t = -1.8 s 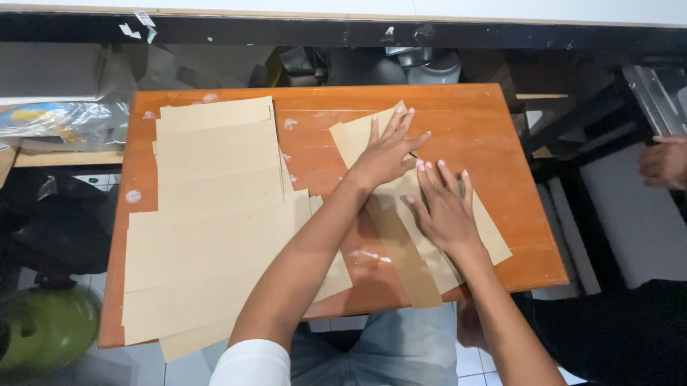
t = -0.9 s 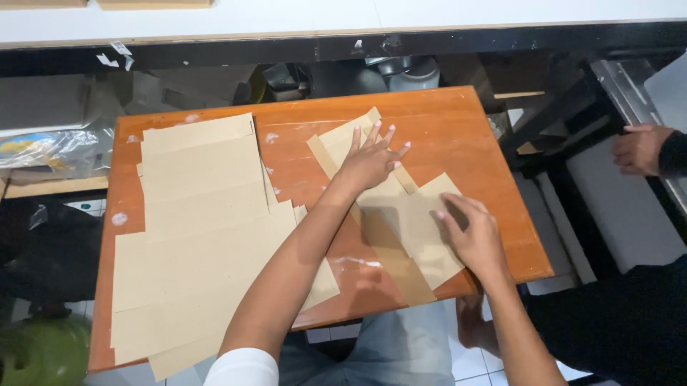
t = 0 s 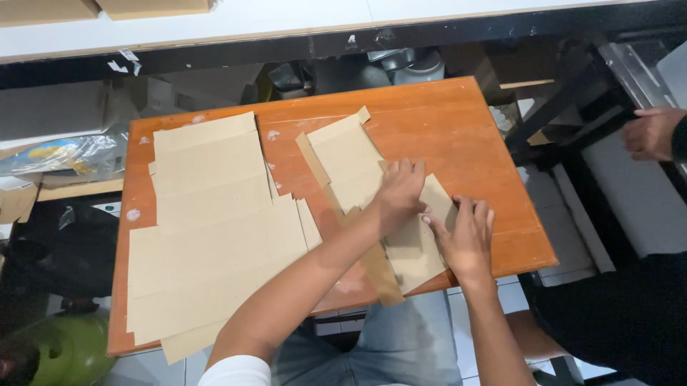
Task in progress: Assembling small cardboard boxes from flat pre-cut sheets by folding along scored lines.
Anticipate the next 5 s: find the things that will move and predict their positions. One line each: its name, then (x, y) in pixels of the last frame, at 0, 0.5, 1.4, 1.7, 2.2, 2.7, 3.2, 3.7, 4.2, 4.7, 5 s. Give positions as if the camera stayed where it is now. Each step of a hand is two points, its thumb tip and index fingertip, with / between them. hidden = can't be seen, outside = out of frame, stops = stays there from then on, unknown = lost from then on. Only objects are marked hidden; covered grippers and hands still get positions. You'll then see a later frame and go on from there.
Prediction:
brown cardboard box with folding lid: (378, 198) (380, 203) (348, 205) (350, 209) (357, 207) (356, 207) (369, 196) (366, 193) (364, 191) (354, 183) (356, 182)
left hand: (425, 208)/(420, 174) (411, 194)/(415, 183) (377, 233)/(378, 210) (383, 241)/(375, 211) (387, 239)/(377, 211) (381, 227)/(370, 221) (401, 297)/(420, 259) (402, 281)/(407, 256) (402, 276)/(400, 255) (383, 277)/(388, 263) (377, 275)/(381, 272)
right hand: (428, 220)/(455, 199) (431, 219)/(446, 206) (390, 264)/(385, 229) (373, 244)/(384, 206) (376, 243)/(392, 207) (412, 294)/(437, 247) (421, 273)/(452, 228) (426, 262)/(430, 229) (435, 246)/(446, 211) (388, 284)/(392, 258) (390, 277)/(389, 235)

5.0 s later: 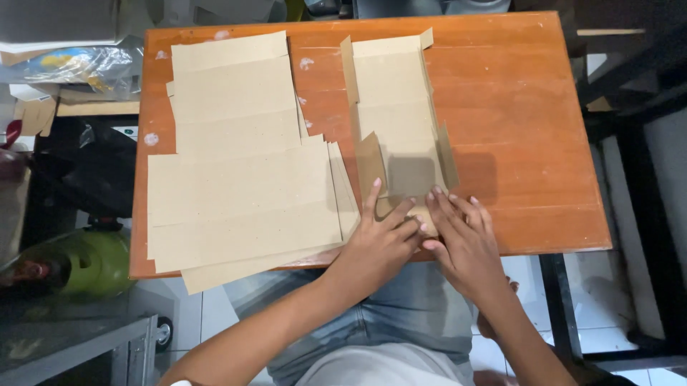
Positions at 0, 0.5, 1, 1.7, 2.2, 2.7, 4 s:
brown cardboard box with folding lid: (399, 132) (382, 140) (411, 146) (416, 142) (420, 130) (411, 129) (413, 124)
left hand: (409, 238)/(413, 236) (415, 253)/(420, 235) (407, 269)/(432, 236) (394, 263)/(404, 130) (408, 219)/(405, 121) (376, 165)/(373, 126) (377, 163)/(354, 101)
right hand: (423, 242)/(428, 197) (426, 253)/(437, 209) (435, 246)/(448, 223) (449, 249)/(467, 121) (453, 197)/(449, 136) (463, 158)/(462, 118) (471, 147)/(448, 106)

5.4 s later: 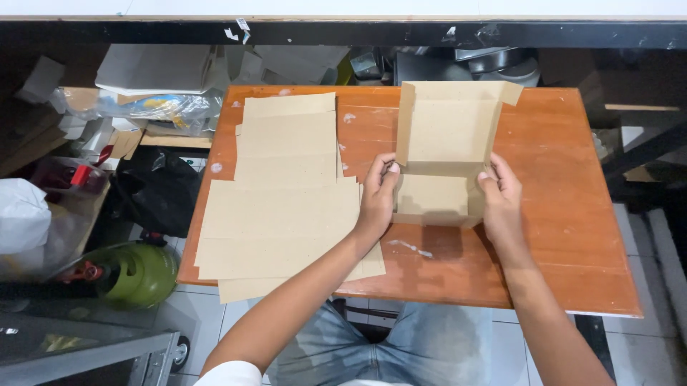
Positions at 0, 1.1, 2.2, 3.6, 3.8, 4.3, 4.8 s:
brown cardboard box with folding lid: (443, 161) (451, 159) (442, 186) stops
left hand: (391, 169)/(402, 162) (411, 156)/(411, 144) (403, 154)/(405, 152) (413, 199)/(418, 150) stops
right hand: (481, 173)/(478, 148) (495, 175)/(497, 148) (487, 165)/(475, 156) (514, 181)/(518, 180) (514, 173)/(513, 160) (528, 171)/(528, 166) (516, 180)/(511, 177)

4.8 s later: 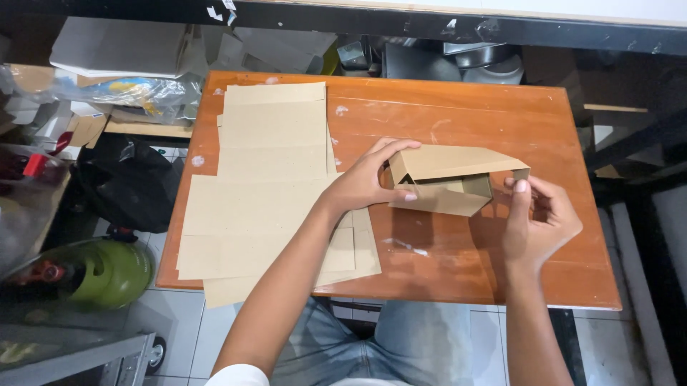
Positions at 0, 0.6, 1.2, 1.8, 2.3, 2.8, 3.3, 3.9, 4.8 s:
left hand: (417, 196)/(420, 147) (410, 192)/(420, 148) (415, 203)/(420, 142) (416, 207)/(418, 137) (413, 206)/(420, 150) (411, 213)/(425, 163) (419, 203)/(427, 160) (419, 207)/(430, 161) (423, 211)/(430, 160)
right hand: (524, 180)/(517, 177) (443, 213)/(458, 185) (417, 179)/(404, 174) (399, 190)/(397, 173) (393, 193)/(393, 192) (397, 199)/(396, 190) (477, 220)/(498, 181) (480, 203)/(492, 194) (492, 212)/(505, 195)

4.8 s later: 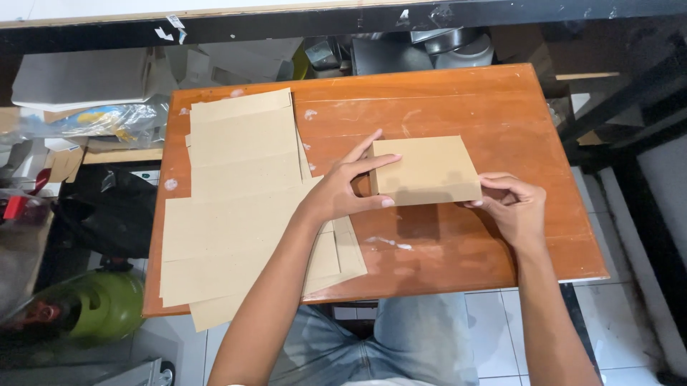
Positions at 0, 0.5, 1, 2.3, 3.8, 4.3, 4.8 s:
left hand: (394, 210)/(397, 156) (390, 211)/(398, 155) (393, 213)/(394, 141) (404, 206)/(402, 161) (408, 209)/(394, 141) (411, 212)/(381, 114) (378, 137)/(397, 116)
right hand: (469, 199)/(480, 181) (471, 195)/(480, 165) (471, 191)/(470, 174) (459, 194)/(458, 185) (431, 195)/(444, 129) (469, 198)/(472, 118) (463, 152)/(455, 119)

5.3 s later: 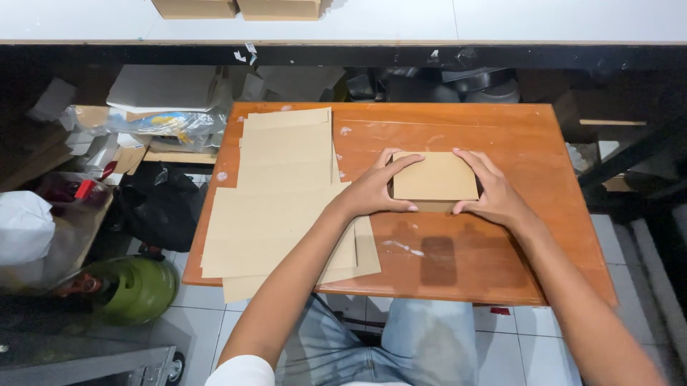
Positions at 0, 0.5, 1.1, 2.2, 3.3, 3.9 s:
brown cardboard box with folding lid: (434, 181) (433, 180) (431, 180) outside outside outside
flat pre-cut cardboard sheet: (283, 188) (283, 188) (283, 188) (283, 188) (283, 188) (325, 204)
left hand: (418, 215)/(423, 159) (416, 221)/(409, 143) (403, 213)/(402, 142) (253, 217)/(261, 200) (304, 292)/(303, 247) (267, 279)/(282, 268)
right hand: (453, 222)/(455, 151) (456, 220)/(493, 144) (449, 218)/(474, 160) (410, 1)/outside (362, 212)/(353, 181) (407, 251)/(398, 245)

